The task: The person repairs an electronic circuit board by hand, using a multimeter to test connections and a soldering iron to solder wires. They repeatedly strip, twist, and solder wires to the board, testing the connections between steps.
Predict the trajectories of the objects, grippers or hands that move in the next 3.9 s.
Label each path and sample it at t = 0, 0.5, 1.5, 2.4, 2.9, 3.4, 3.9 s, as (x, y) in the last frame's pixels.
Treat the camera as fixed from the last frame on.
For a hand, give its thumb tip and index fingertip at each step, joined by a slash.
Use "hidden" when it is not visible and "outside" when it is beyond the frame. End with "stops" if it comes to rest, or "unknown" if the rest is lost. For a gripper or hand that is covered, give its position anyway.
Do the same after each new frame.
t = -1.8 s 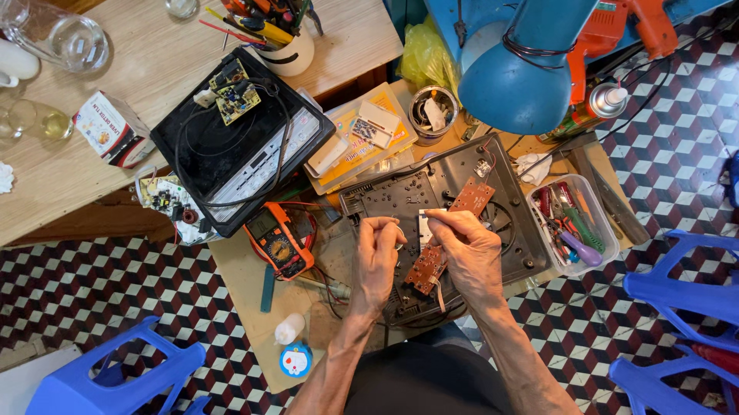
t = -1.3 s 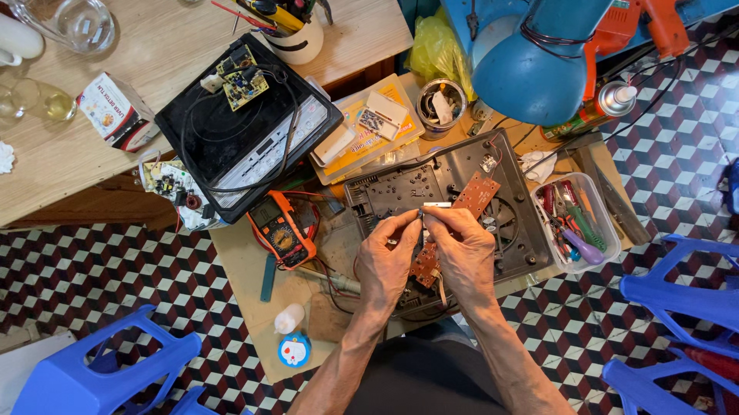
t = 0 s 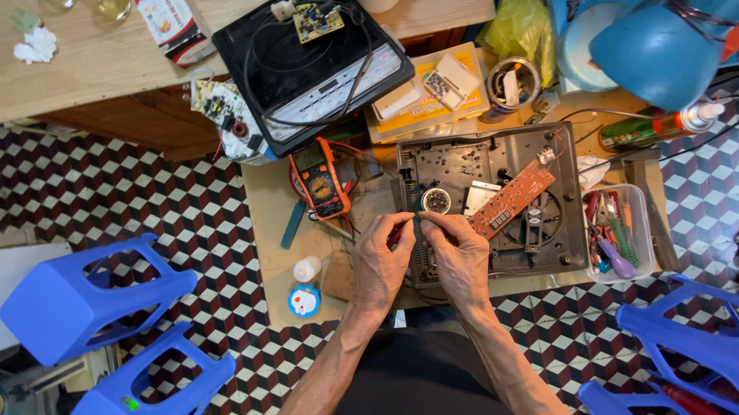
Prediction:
tiny black electronic component: (417, 216) (346, 274) hidden hidden hidden hidden hidden
red multimeter probe: (336, 228) (336, 228) (313, 266) (319, 272) stops
left hand: (411, 225)/(407, 216) (343, 280)/(341, 274) (351, 277)/(347, 272) (356, 282)/(352, 276) stops
right hand: (426, 227)/(420, 218) (356, 276)/(353, 270) (364, 274)/(363, 268) stops

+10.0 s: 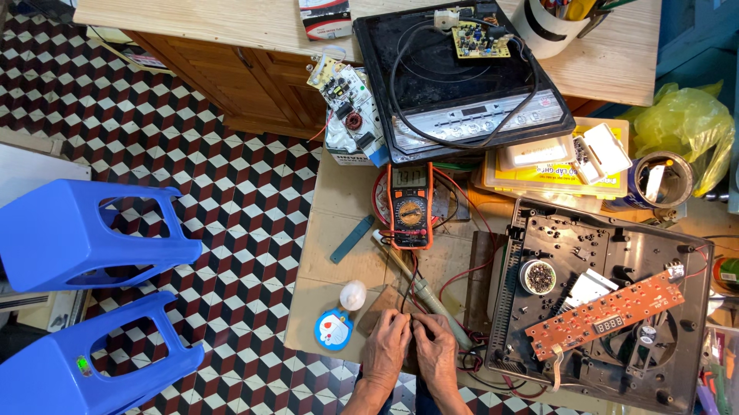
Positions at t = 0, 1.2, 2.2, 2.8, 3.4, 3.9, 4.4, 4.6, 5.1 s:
long orange-brown circuit board with digit display: (604, 316) (604, 316) (604, 316) (582, 308) (564, 305) (616, 295) (677, 282) (684, 275) (705, 270)
red multimeter probe: (402, 311) (385, 302) stops
left hand: (407, 326)/(404, 319) (515, 334)/(519, 322) (679, 359)/(685, 357) (558, 346)/(540, 324) (548, 340)/(537, 307) (606, 324)/(581, 289) (651, 297)/(629, 266) (678, 287)/(655, 251) (705, 265)/(705, 239)
right hand: (417, 324)/(415, 317) (632, 374)/(625, 354) (708, 381)/(706, 359) (700, 387)/(685, 375) (640, 302)/(634, 299) outside/(736, 302) outside outside outside

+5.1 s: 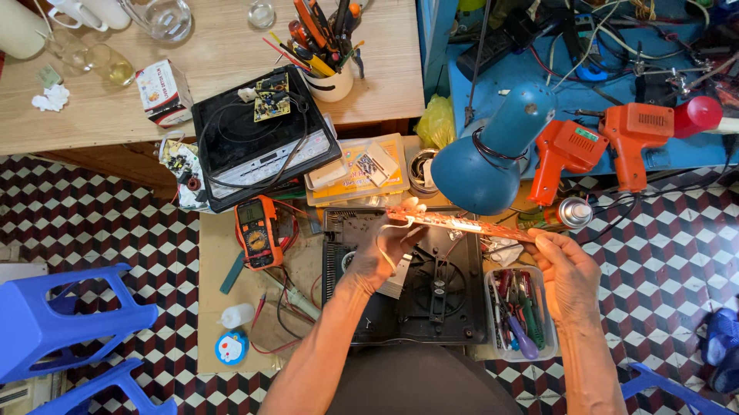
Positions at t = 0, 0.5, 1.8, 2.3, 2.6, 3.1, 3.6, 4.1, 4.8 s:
long orange-brown circuit board with digit display: (462, 226) (457, 227) (461, 241) (451, 244) (452, 246) (420, 246) (410, 244) (405, 244) (386, 255)
left hand: (405, 226)/(413, 205) (428, 232)/(429, 202) (439, 256)/(438, 212) (423, 258)/(421, 217) (428, 262)/(429, 225) (392, 259)/(391, 219) (381, 258)/(384, 219) (372, 258)/(375, 218) (361, 261)/(365, 230)
right hand: (545, 239)/(537, 232) (538, 242)/(533, 233) (541, 256)/(540, 245) (532, 253)/(527, 242) (532, 256)/(527, 246) (509, 256)/(506, 248) (502, 261)/(500, 253) (495, 264)/(492, 256) (471, 265)/(465, 257)

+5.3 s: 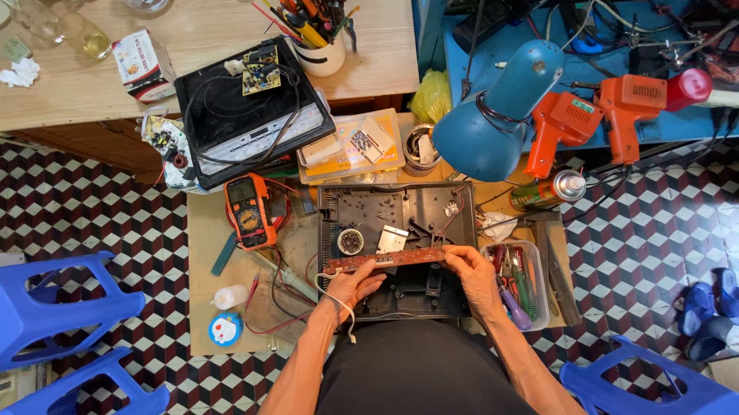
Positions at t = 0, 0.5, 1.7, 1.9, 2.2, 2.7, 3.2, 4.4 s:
long orange-brown circuit board with digit display: (385, 261) (389, 265) (403, 260) (402, 257) (416, 240) (455, 197) (466, 195) (460, 197)
left hand: (370, 263)/(378, 266) (323, 284)/(319, 280) (400, 269)/(395, 251) (397, 263)/(399, 255) (418, 225)/(414, 222) (453, 197)/(450, 184) (465, 199)/(462, 185) (457, 201)/(449, 188)
right hand: (450, 256)/(445, 251) (458, 263)/(458, 262) (454, 269)/(448, 267) (444, 262)/(437, 260) (429, 238)/(424, 231) (469, 194)/(456, 189) (506, 189)/(502, 182) (473, 202)/(478, 191)

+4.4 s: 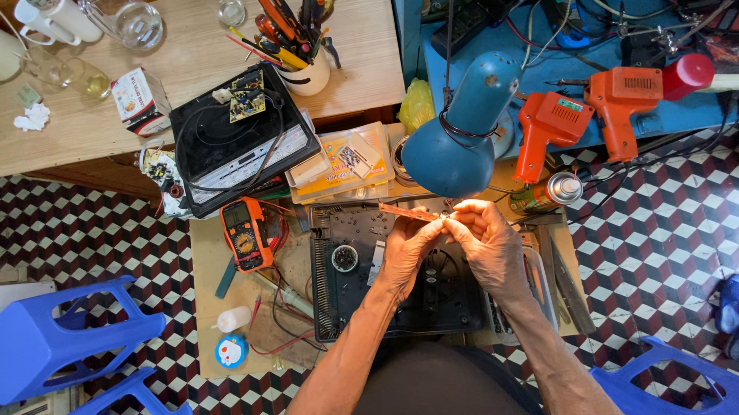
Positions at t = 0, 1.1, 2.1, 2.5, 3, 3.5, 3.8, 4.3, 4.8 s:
long orange-brown circuit board with digit display: (439, 219) (439, 225) (390, 280) stops
small white hinged box of components: (357, 158) (357, 158) (357, 158) (353, 158) (363, 168) (371, 170) (371, 179) (413, 217) (415, 225)
left hand: (435, 224)/(429, 209) (434, 232)/(429, 216) (374, 284)/(383, 304) (346, 278)/(354, 296) (334, 224)/(344, 234) (335, 220)/(346, 232) (342, 214)/(346, 212) (386, 211)/(394, 201) (404, 215)/(404, 204)
right hand: (451, 224)/(457, 212) (444, 239)/(450, 221) (361, 176)/(366, 175) (357, 164)/(365, 159) (372, 178)/(372, 186) (372, 178)/(374, 183) (375, 188)/(378, 193) (419, 230)/(427, 234) (435, 227)/(429, 232)

